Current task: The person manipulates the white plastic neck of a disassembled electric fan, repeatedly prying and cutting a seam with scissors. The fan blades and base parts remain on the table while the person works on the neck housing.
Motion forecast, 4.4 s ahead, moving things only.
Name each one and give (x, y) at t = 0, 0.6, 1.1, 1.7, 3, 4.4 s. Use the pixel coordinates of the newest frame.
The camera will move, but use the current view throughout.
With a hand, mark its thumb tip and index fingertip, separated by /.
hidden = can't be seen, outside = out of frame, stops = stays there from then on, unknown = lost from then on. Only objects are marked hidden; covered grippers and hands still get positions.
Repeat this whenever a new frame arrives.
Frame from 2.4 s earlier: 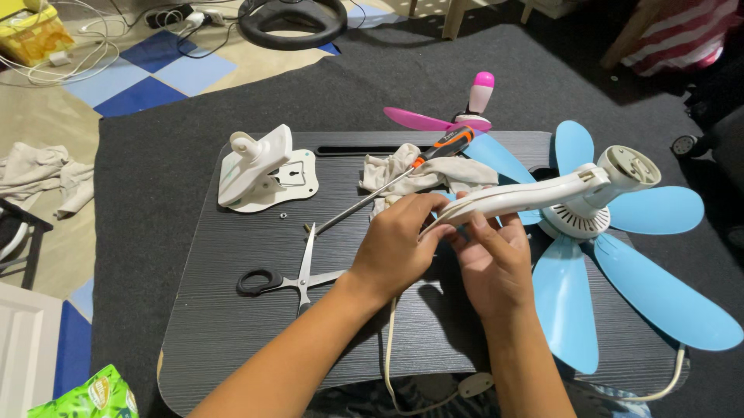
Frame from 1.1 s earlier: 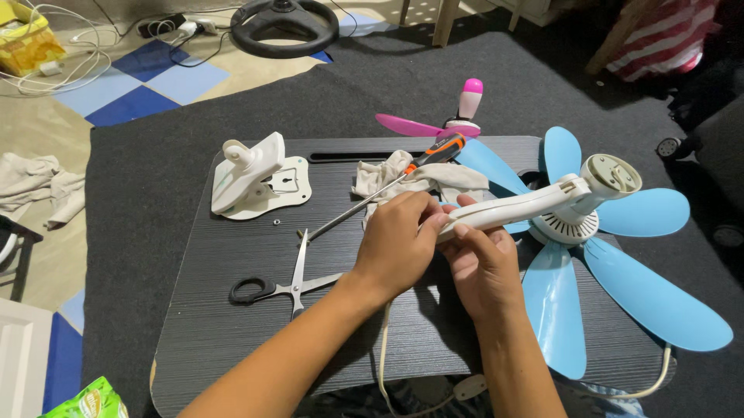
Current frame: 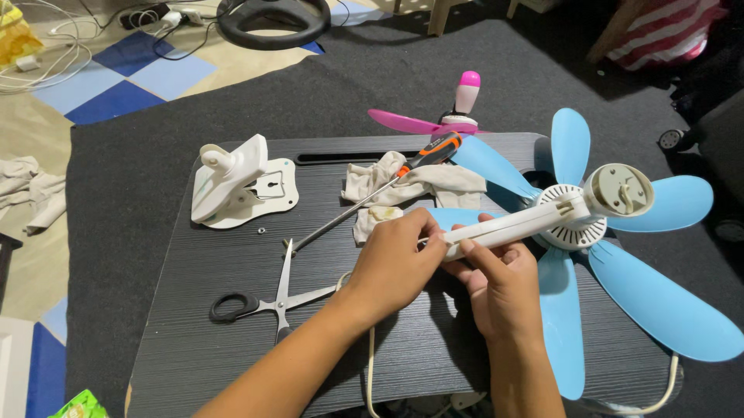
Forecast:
left hand: (443, 235)/(433, 241) (441, 228)/(448, 234) (425, 243)/(416, 243) (448, 231)/(456, 249) (461, 238)/(444, 219) (462, 252)/(460, 245)
right hand: (472, 242)/(481, 216) (478, 238)/(477, 218) (486, 244)/(489, 211) (480, 243)/(488, 212) (483, 248)/(492, 212) (477, 247)/(509, 213)

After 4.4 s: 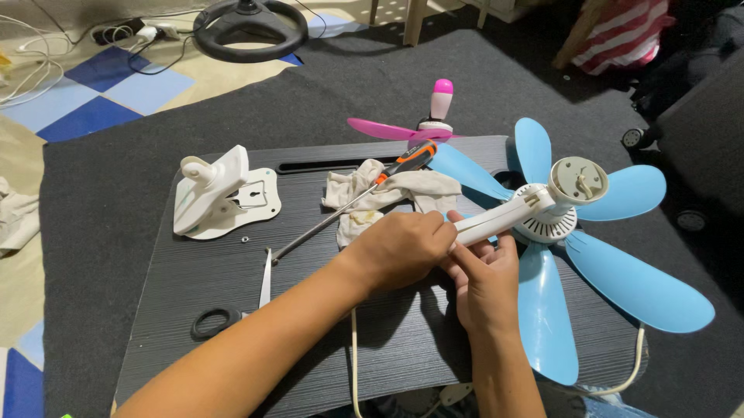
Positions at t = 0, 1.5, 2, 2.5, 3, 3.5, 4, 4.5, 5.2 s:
white plastic fan neck with cord: (506, 216) (518, 234) (521, 230) (519, 228) (511, 225) stops
left hand: (441, 248)/(438, 241) (473, 285)/(461, 275) (482, 275)/(470, 270) (481, 268)/(466, 266) (476, 261)/(462, 265) (471, 271)/(455, 268) (476, 298)/(466, 275) (450, 300)/(436, 289) (448, 278)/(430, 293)
right hand: (454, 243)/(485, 209) (499, 268)/(503, 228) (509, 249)/(504, 229) (511, 244)/(505, 225) (506, 253)/(499, 223) (497, 256)/(487, 226) (507, 258)/(495, 229) (494, 258)/(492, 228) (486, 259)/(488, 228)

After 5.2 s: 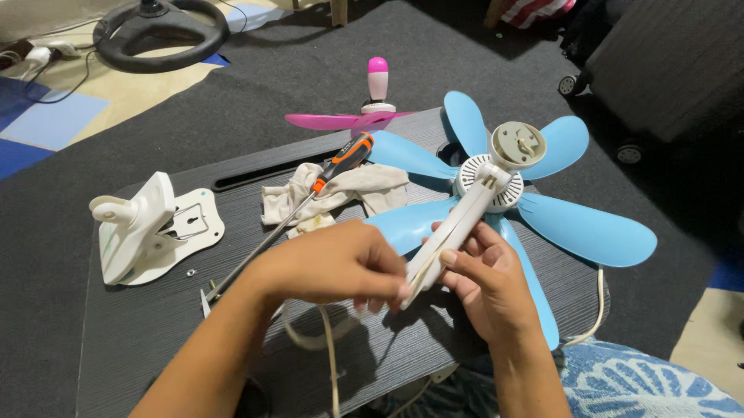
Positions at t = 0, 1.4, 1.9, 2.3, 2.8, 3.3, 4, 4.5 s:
left hand: (410, 285)/(397, 301) (429, 260)/(431, 244) (416, 267)/(413, 246) (420, 261)/(416, 246) (421, 237)/(424, 217) (431, 223)/(430, 217) (444, 264)/(435, 207) (447, 261)/(441, 209)
right hand: (449, 251)/(447, 216) (442, 271)/(480, 223) (446, 242)/(449, 216) (430, 246)/(449, 208) (431, 246)/(451, 209) (443, 255)/(450, 221) (445, 250)/(451, 217) (458, 217)/(450, 203)

